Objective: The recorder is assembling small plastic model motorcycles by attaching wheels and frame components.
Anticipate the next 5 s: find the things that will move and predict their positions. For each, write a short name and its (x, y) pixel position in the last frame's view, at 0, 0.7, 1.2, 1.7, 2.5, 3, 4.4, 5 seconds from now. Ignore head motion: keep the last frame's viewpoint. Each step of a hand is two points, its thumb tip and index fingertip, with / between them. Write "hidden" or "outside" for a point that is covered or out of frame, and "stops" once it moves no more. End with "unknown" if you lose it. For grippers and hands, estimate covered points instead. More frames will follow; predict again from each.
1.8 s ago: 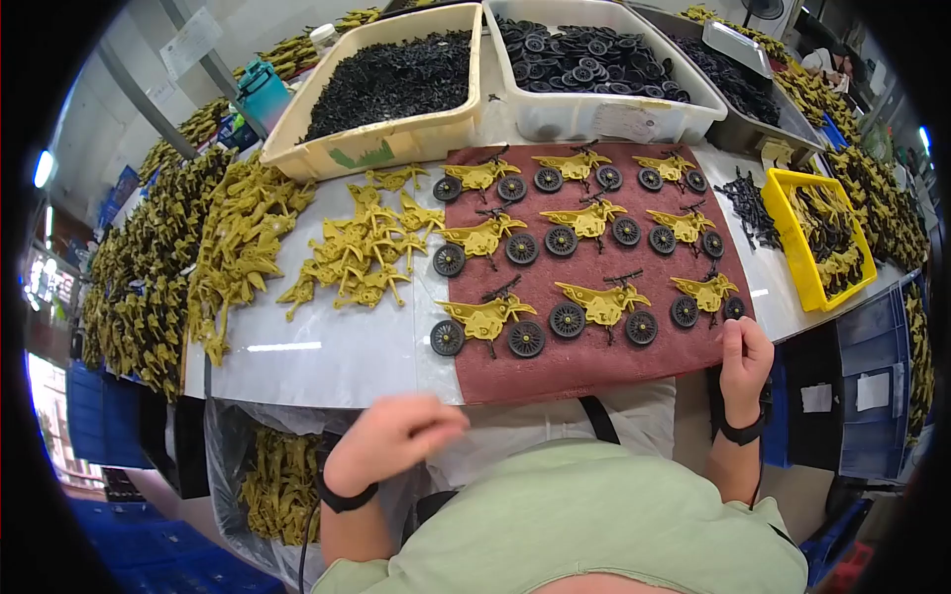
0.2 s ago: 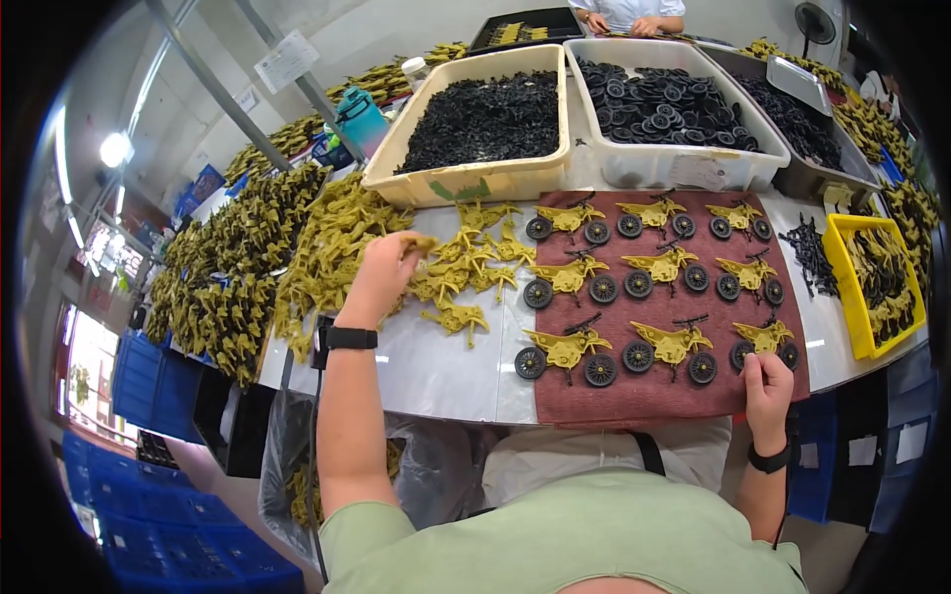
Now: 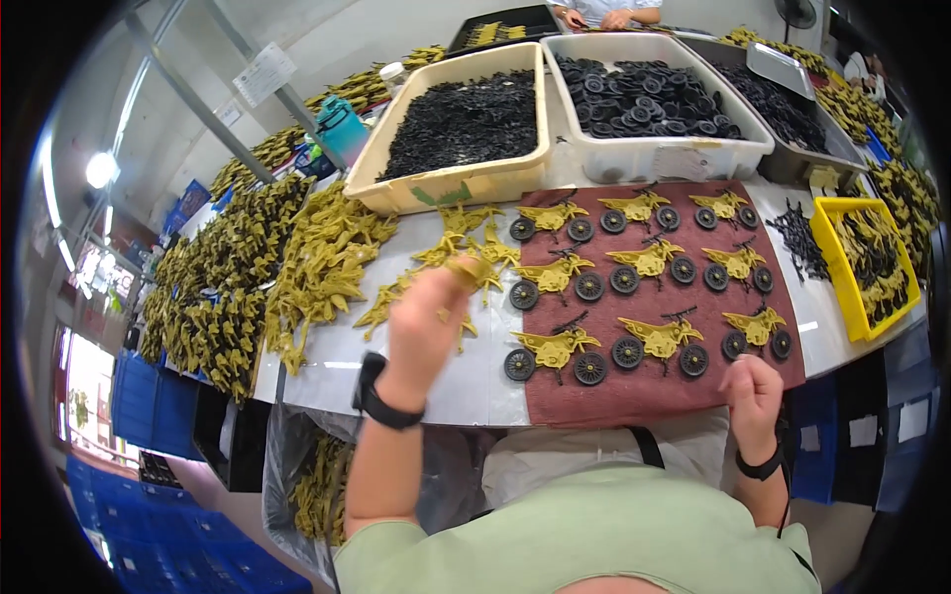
yellow model motorcycle with black wheels: (554, 352) (554, 352) (554, 352) (551, 352) (552, 350) (554, 352) (593, 392) (594, 419)
yellow plastic frame half: (465, 272) (596, 381) (555, 349) (553, 349) (554, 347) (556, 349) (593, 396) (593, 425)
left hand: (460, 293)/(467, 272) (555, 400)/(574, 356) (531, 375)/(539, 338) (529, 368)/(548, 342) (533, 380)/(540, 345) (529, 376)/(541, 342) (561, 410)/(574, 384) (588, 440)/(583, 418)
right hand: (729, 367)/(723, 387) (617, 387)/(614, 381) (657, 366)/(658, 345) (654, 371)/(652, 354) (647, 375)/(647, 362) (647, 376)/(647, 366) (615, 402)/(619, 350) (605, 428)/(598, 406)

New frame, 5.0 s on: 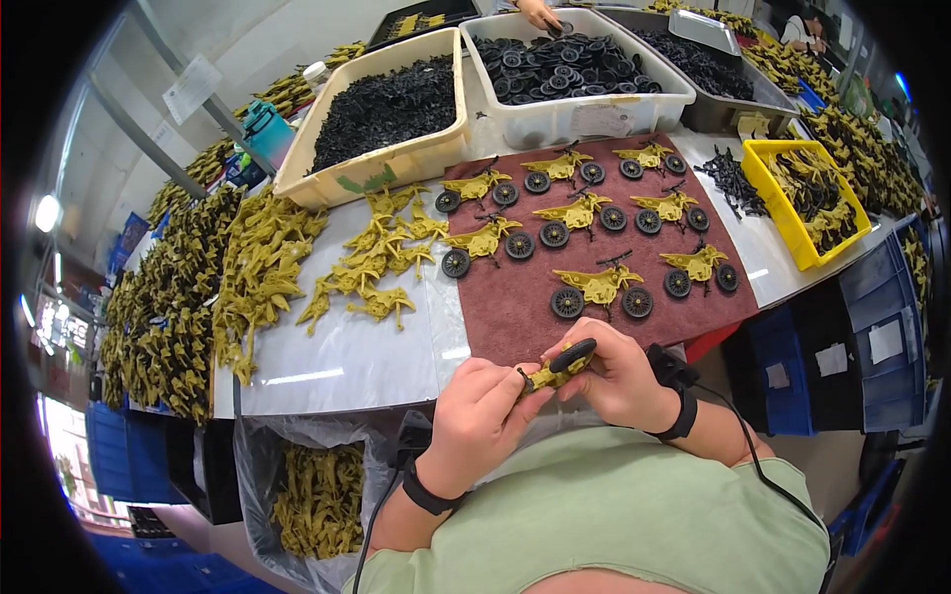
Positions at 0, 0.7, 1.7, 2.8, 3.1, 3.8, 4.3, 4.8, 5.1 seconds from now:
yellow model motorcycle with black wheels: (547, 373) (522, 338) (486, 326) stops
yellow model motorcycle with black wheels: (600, 287) (600, 287) (600, 287) (608, 285) (608, 286) (647, 309) (655, 311) (665, 320) (661, 323)
yellow plastic frame half: (547, 377) (522, 342) (486, 325) stops
yellow plastic frame half: (383, 303) (383, 303) (374, 298) (606, 284) (606, 285) (644, 318) (655, 319) (665, 328) (658, 331)
left hand: (545, 395)/(535, 372) (501, 351)/(499, 327) (363, 320)/(375, 289) (579, 306)/(591, 279) (581, 310)/(593, 281) (626, 340)/(624, 311) (629, 346)/(633, 308) (635, 355)/(644, 311) (636, 357)/(644, 309)
right hand: (561, 382)/(549, 358) (554, 363)/(542, 317) (560, 319)/(561, 279) (685, 276)/(683, 258) (681, 276)/(678, 260) (640, 332)/(644, 291) (645, 335)/(648, 289) (654, 351)/(658, 305) (651, 353)/(661, 304)

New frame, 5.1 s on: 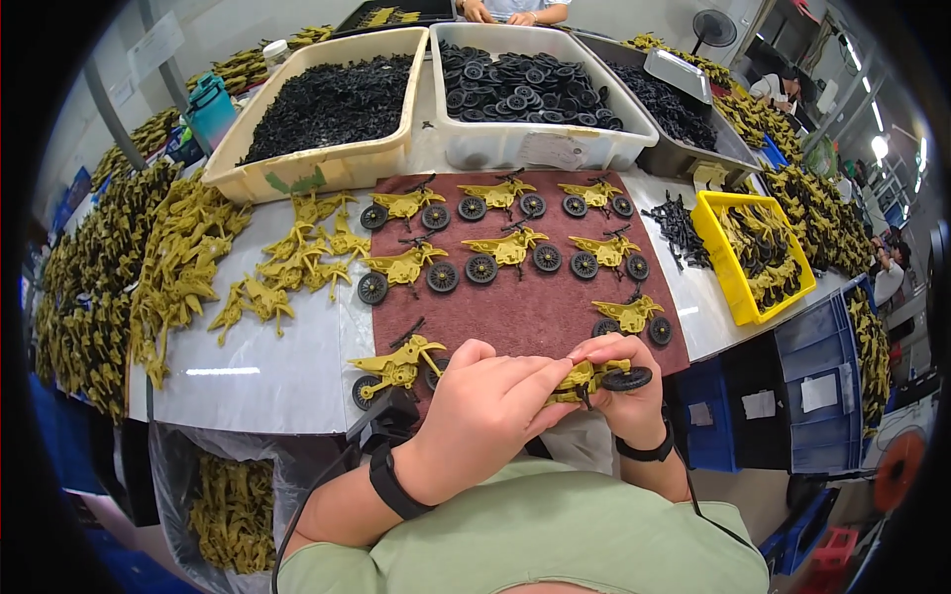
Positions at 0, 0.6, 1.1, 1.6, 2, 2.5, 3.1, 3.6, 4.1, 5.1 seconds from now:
yellow model motorcycle with black wheels: (587, 380) (567, 368) (564, 359) (540, 348) (519, 341) (508, 349) (523, 341) stops
yellow plastic frame half: (582, 386) (564, 374) (564, 363) (540, 345) (515, 346) (506, 353) (523, 340) stops
yellow plastic frame half: (254, 300) (254, 300) (254, 300) (254, 300) (254, 300) (254, 300) (268, 310) (465, 259) (647, 312) (634, 316)
left hand: (557, 412)/(571, 366) (551, 395)/(555, 356) (552, 384)/(545, 357) (514, 374)/(537, 346) (520, 364)/(494, 292) (492, 350)/(495, 323) (268, 319)/(279, 295) (445, 287)/(473, 209) (616, 342)/(636, 305) (605, 348)/(616, 314)
right hand: (573, 408)/(589, 359) (566, 387)/(579, 343) (559, 376)/(564, 340) (577, 345)/(576, 309) (557, 357)/(556, 317) (540, 360)/(539, 334) (559, 330)/(572, 312) (640, 288)/(617, 279) (664, 314)/(666, 302) (677, 322)/(675, 310)

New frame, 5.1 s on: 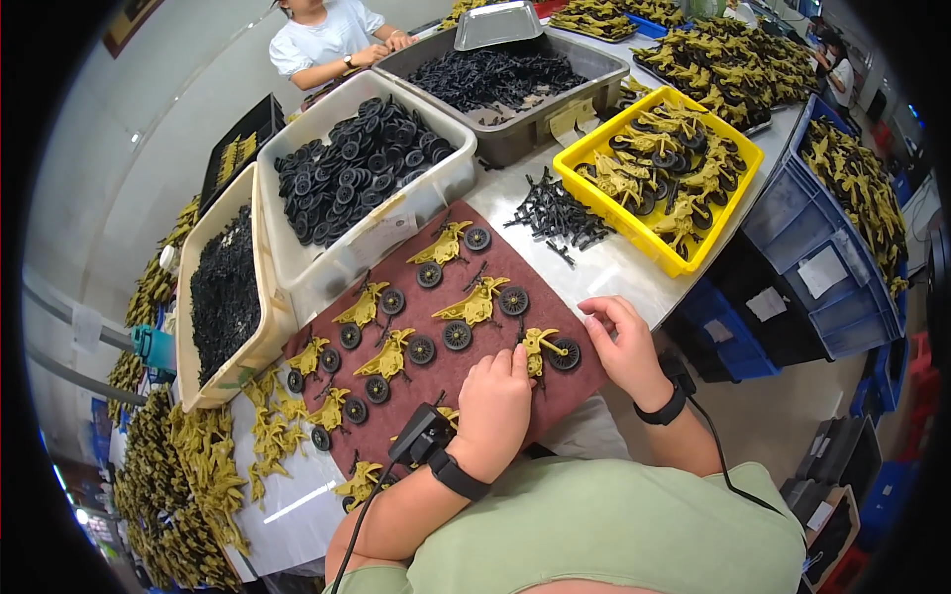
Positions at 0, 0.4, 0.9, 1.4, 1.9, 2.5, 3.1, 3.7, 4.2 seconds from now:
yellow model motorcycle with black wheels: (532, 353) (531, 348) (536, 377) (541, 381) (540, 384) (540, 380) (543, 379) (537, 379) (543, 365)
yellow plastic frame half: (535, 349) (530, 345) (530, 376) (530, 376) (532, 376) (529, 372) (534, 373) (533, 374) (541, 369)
left hand: (526, 388)/(520, 352) (519, 378)/(517, 349) (520, 401)/(520, 360) (519, 403)/(523, 373) (523, 407)/(522, 387) (525, 405)/(523, 383) (523, 402)/(522, 383) (515, 401)/(518, 375) (524, 390)/(530, 357)
right hand: (593, 322)/(585, 310) (580, 361)/(548, 331) (547, 332)/(529, 326) (550, 341)/(542, 329) (552, 355)/(545, 347) (550, 350)/(549, 346) (556, 349)/(545, 345) (565, 405)/(553, 364) (559, 376)/(550, 349)

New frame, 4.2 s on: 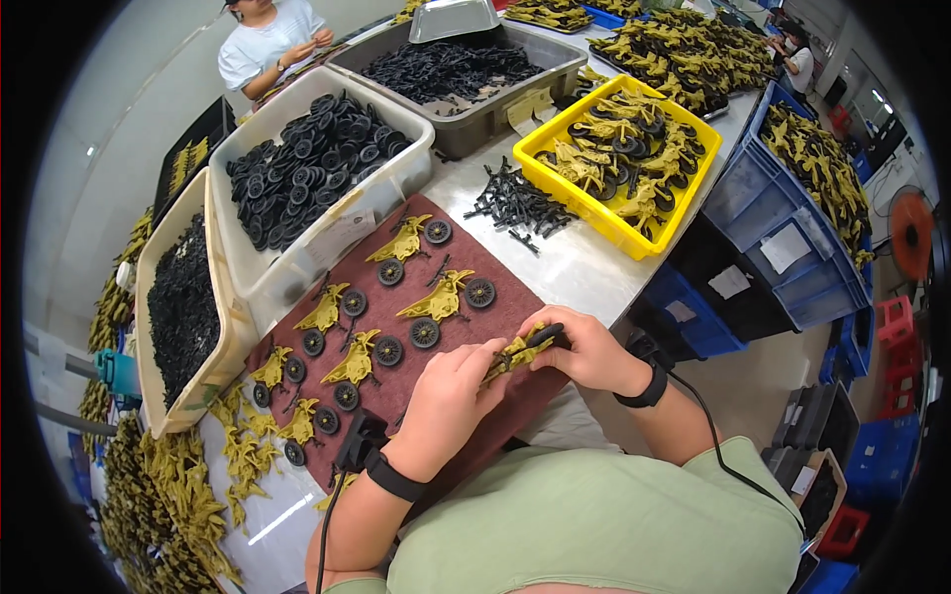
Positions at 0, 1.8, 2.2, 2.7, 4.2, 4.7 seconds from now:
yellow model motorcycle with black wheels: (516, 355) (516, 364) (511, 351) (507, 351) (493, 345) (496, 346)
yellow plastic frame half: (519, 358) (517, 361) (512, 348) (508, 348) (493, 347) (497, 341)
left hand: (500, 382)/(503, 348) (497, 390)/(507, 361) (500, 385)/(501, 352) (493, 391)/(501, 356) (478, 368)/(468, 355) (477, 374)/(499, 365)
right hand: (533, 364)/(522, 338) (539, 350)/(527, 337) (525, 401)/(538, 385) (523, 391)/(531, 385) (487, 377)/(492, 337) (541, 341)/(512, 312)

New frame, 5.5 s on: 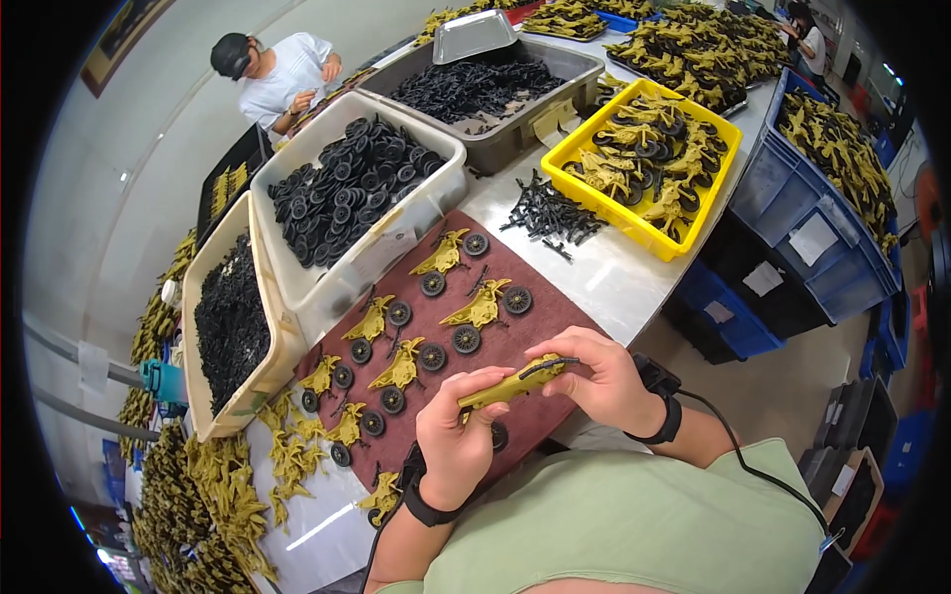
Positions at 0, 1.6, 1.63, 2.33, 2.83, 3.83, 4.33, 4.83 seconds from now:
yellow model motorcycle with black wheels: (513, 386) (497, 401) (497, 401) (502, 405) (494, 401) (497, 398) (504, 391) (494, 391)
yellow plastic frame half: (513, 389) (494, 405) (495, 405) (501, 410) (493, 405) (494, 402) (503, 394) (494, 395)
left hand: (502, 397)/(496, 377) (505, 416)/(488, 386) (505, 417)/(488, 386) (517, 418)/(491, 391) (505, 406)/(482, 386) (505, 402)/(487, 381) (524, 412)/(476, 359) (481, 405)/(466, 379)
right hand: (539, 391)/(533, 351) (544, 400)/(531, 377) (544, 399)/(531, 376) (546, 395)/(540, 378) (535, 399)/(529, 383) (519, 401)/(521, 375) (518, 402)/(502, 368) (521, 394)/(510, 366)

